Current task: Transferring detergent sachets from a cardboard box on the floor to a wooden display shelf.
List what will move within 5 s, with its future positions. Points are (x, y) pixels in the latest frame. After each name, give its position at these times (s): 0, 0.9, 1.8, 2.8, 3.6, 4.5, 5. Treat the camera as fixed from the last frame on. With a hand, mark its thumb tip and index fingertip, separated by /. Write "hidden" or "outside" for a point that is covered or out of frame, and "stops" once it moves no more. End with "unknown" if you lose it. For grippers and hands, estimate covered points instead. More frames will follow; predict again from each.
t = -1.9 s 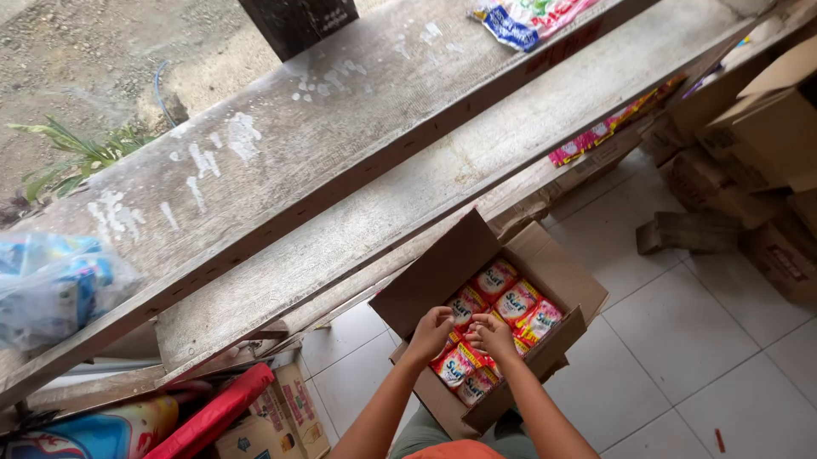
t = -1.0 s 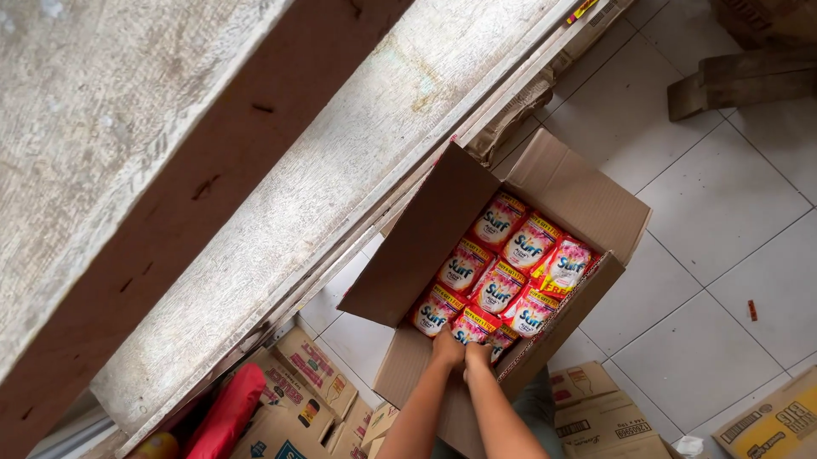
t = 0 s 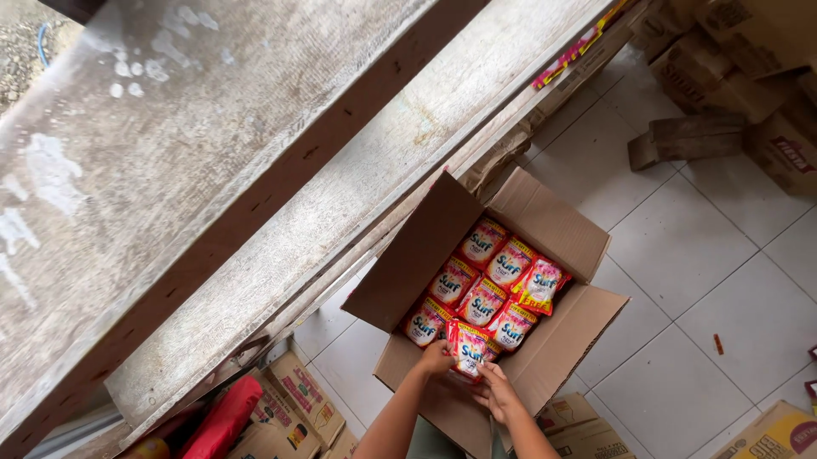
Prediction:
red Surf sachet bundle: (470, 351) (425, 380) hidden hidden hidden hidden hidden
left hand: (460, 358)/(454, 353) (410, 419)/(401, 349) unknown
right hand: (479, 362)/(477, 362) (479, 358)/(474, 322) unknown

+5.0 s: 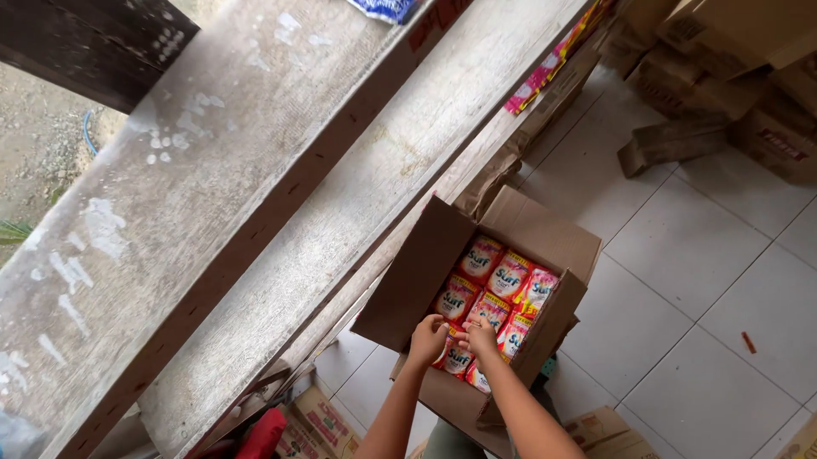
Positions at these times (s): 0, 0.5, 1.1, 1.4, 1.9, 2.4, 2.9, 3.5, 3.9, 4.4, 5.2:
red Surf sachet bundle: (443, 347) (456, 341) (461, 352) (461, 353) (441, 351) (409, 365) (206, 433) hidden hidden hidden hidden
left hand: (447, 324)/(443, 316) (452, 349)/(439, 338) (454, 355)/(441, 351) (456, 359)/(445, 353) (433, 366)/(427, 358) (395, 406)/(389, 381) outside unknown
right hand: (469, 325)/(470, 314) (468, 364)/(470, 352) (469, 368)/(467, 363) (471, 363)/(470, 359) (463, 371)/(463, 354) (447, 388)/(447, 341) (314, 453)/(282, 355) unknown

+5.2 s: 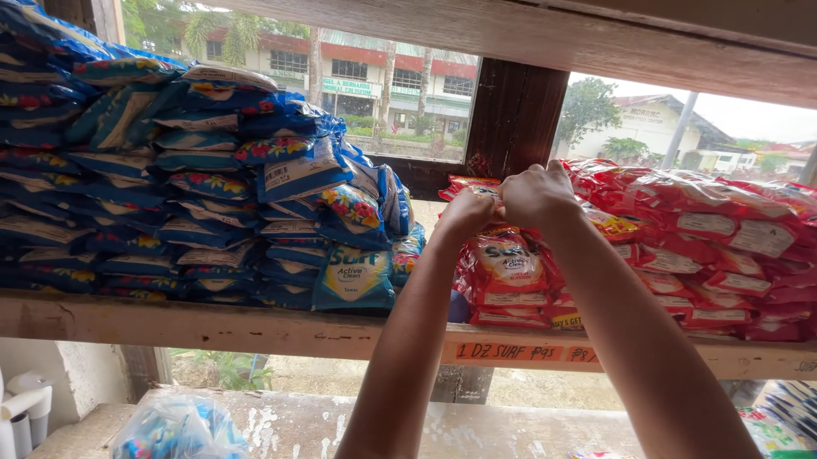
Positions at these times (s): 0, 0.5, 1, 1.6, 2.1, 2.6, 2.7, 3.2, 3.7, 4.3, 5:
red Surf sachet bundle: (475, 194) (484, 197) (498, 209) (495, 190) stops
clear plastic bag of blue sachets: (176, 430) (176, 430) (176, 430) (176, 430) (176, 430) (173, 454) (177, 454) (180, 452) (249, 435) (270, 441) outside
left hand: (486, 204)/(482, 213) (488, 189)/(473, 201) (494, 170)/(483, 189) (370, 376)/(382, 330) (126, 458)/(99, 436) (144, 435)/(148, 371) (145, 436)/(168, 367) (172, 418)/(184, 407) (226, 400)/(230, 394) (269, 421)/(240, 414) outside/(289, 458)
right hand: (498, 213)/(510, 207) (513, 213)/(514, 214) (511, 216)/(506, 205) (404, 396)/(395, 358) outside/(240, 437) outside/(200, 430) outside/(194, 457) outside/(207, 438) outside/(281, 394) outside/(311, 406) outside/(337, 446)

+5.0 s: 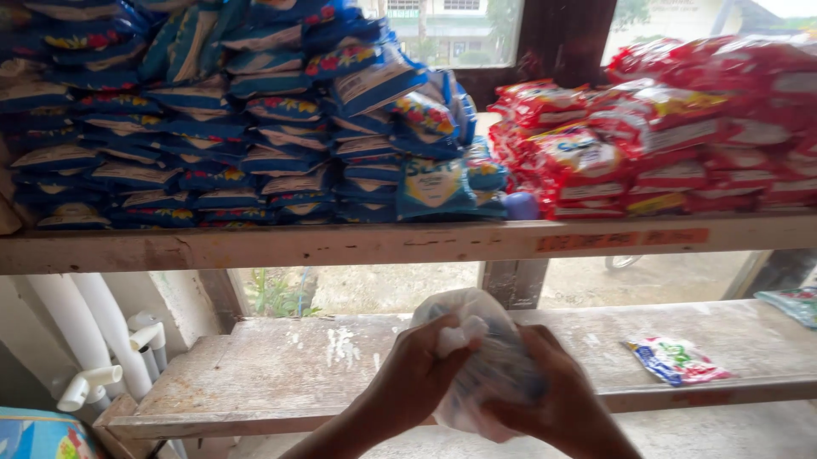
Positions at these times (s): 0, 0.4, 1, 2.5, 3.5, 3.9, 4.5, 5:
clear plastic bag of blue sachets: (479, 363) (666, 149) (552, 87) (555, 150) stops
left hand: (473, 342)/(469, 338) (660, 77)/(647, 64) (516, 61)/(517, 32) (590, 51)/(570, 47) outside outside outside outside
right hand: (490, 407)/(501, 328) (621, 196)/(651, 132) (515, 122)/(550, 70) (651, 146)/(633, 115) outside outside outside outside

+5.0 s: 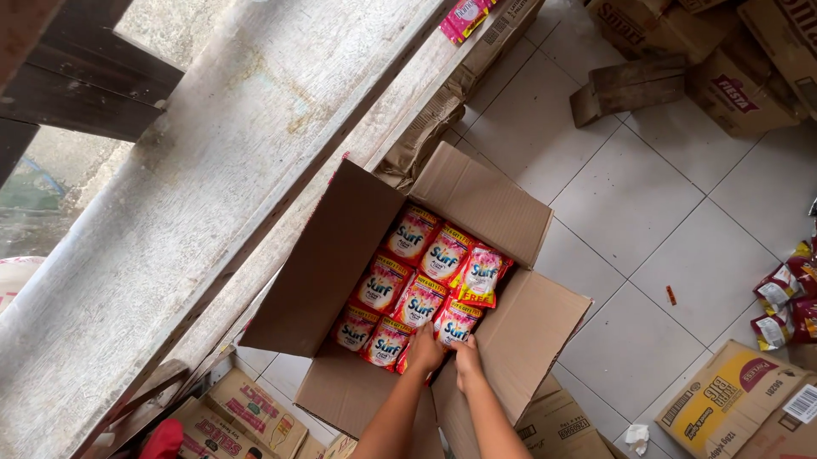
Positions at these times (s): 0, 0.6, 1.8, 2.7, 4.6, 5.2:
red Surf sachet bundle: (456, 326) (444, 328) (24, 458) hidden hidden hidden
left hand: (438, 340)/(428, 319) (436, 336)/(424, 328) outside unknown
right hand: (452, 341)/(457, 328) (449, 341)/(446, 345) outside/(77, 457) unknown

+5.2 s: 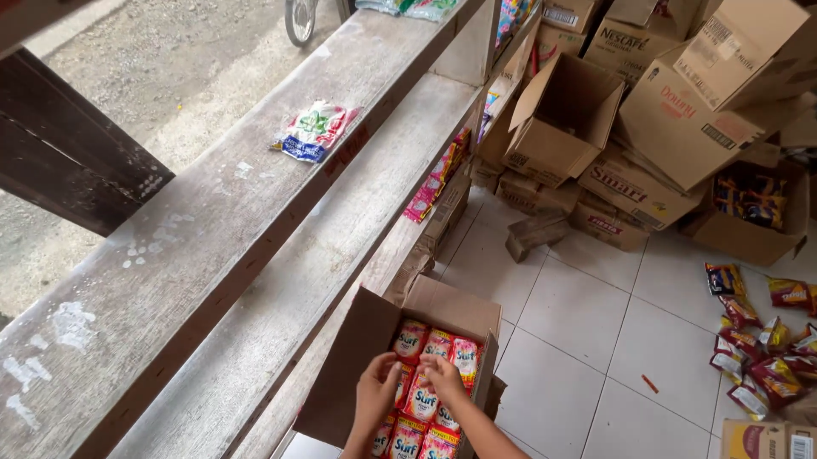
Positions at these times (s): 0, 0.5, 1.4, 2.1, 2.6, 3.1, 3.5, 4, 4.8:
red Surf sachet bundle: (423, 399) (435, 379) (429, 402) (423, 415) (373, 419) (201, 430) hidden hidden outside
left hand: (398, 365)/(394, 356) (416, 398)/(408, 392) (418, 424)/(412, 427) (416, 440)/(409, 444) unknown
right hand: (425, 368)/(419, 358) (441, 404)/(446, 396) (439, 424)/(437, 427) (437, 431)/(438, 433) unknown

